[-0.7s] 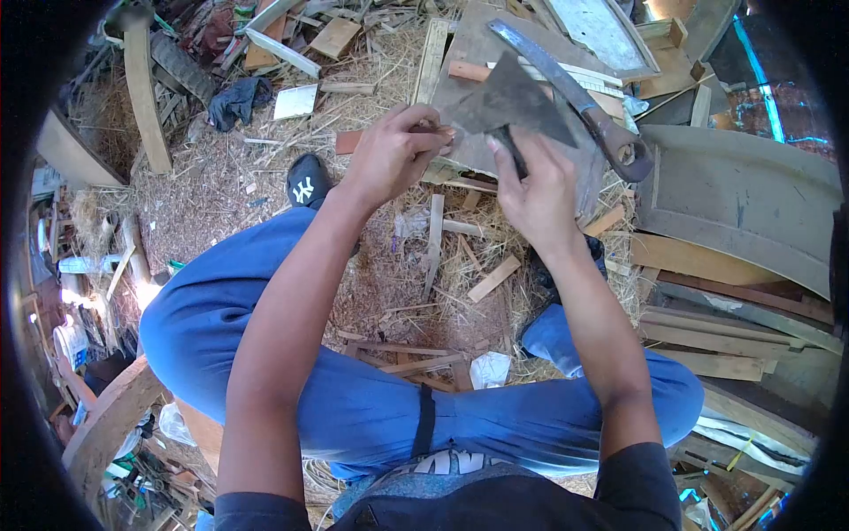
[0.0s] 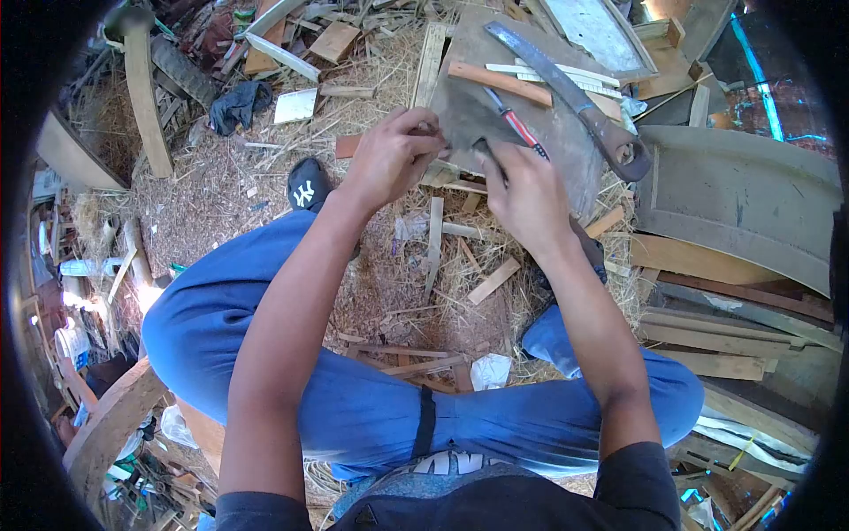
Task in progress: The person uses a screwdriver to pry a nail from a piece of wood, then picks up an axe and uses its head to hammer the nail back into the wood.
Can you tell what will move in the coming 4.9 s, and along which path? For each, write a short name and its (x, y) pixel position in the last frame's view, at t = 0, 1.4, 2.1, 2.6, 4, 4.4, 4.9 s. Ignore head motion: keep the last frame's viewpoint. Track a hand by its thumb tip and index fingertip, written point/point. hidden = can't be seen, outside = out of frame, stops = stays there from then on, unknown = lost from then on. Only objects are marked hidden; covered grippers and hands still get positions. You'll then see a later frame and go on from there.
axe with dark metal head: (483, 135) (495, 116) (502, 120) (491, 119) (542, 107) (541, 104) (530, 112)
left hand: (431, 150)/(445, 140) (438, 149)/(451, 139) (433, 150)/(450, 138) (434, 149)/(447, 138) (448, 146)/(447, 119) stops
right hand: (488, 155)/(489, 142) (492, 151)/(496, 136) (493, 155)/(496, 139) (493, 150)/(495, 139) (529, 135)/(533, 120) (527, 135)/(531, 119) (518, 141)/(521, 129)

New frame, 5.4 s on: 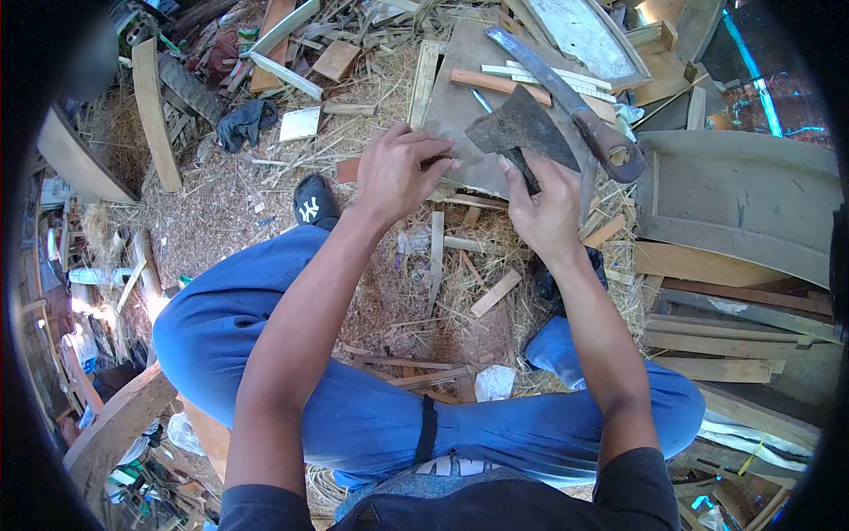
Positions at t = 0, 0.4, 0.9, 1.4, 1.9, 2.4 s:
axe with dark metal head: (516, 131) (519, 130) (523, 133) (517, 138) (499, 133) (477, 117)
left hand: (451, 162)/(448, 140) (451, 157)/(447, 135) (464, 162)/(458, 131) (439, 156)/(448, 122) (420, 165)/(418, 143) (393, 191)/(406, 150)
right hand: (507, 163)/(512, 149) (509, 160)/(512, 148) (510, 164)/(517, 148) (505, 164)/(510, 151) (476, 160)/(492, 165) (462, 164)/(470, 141)

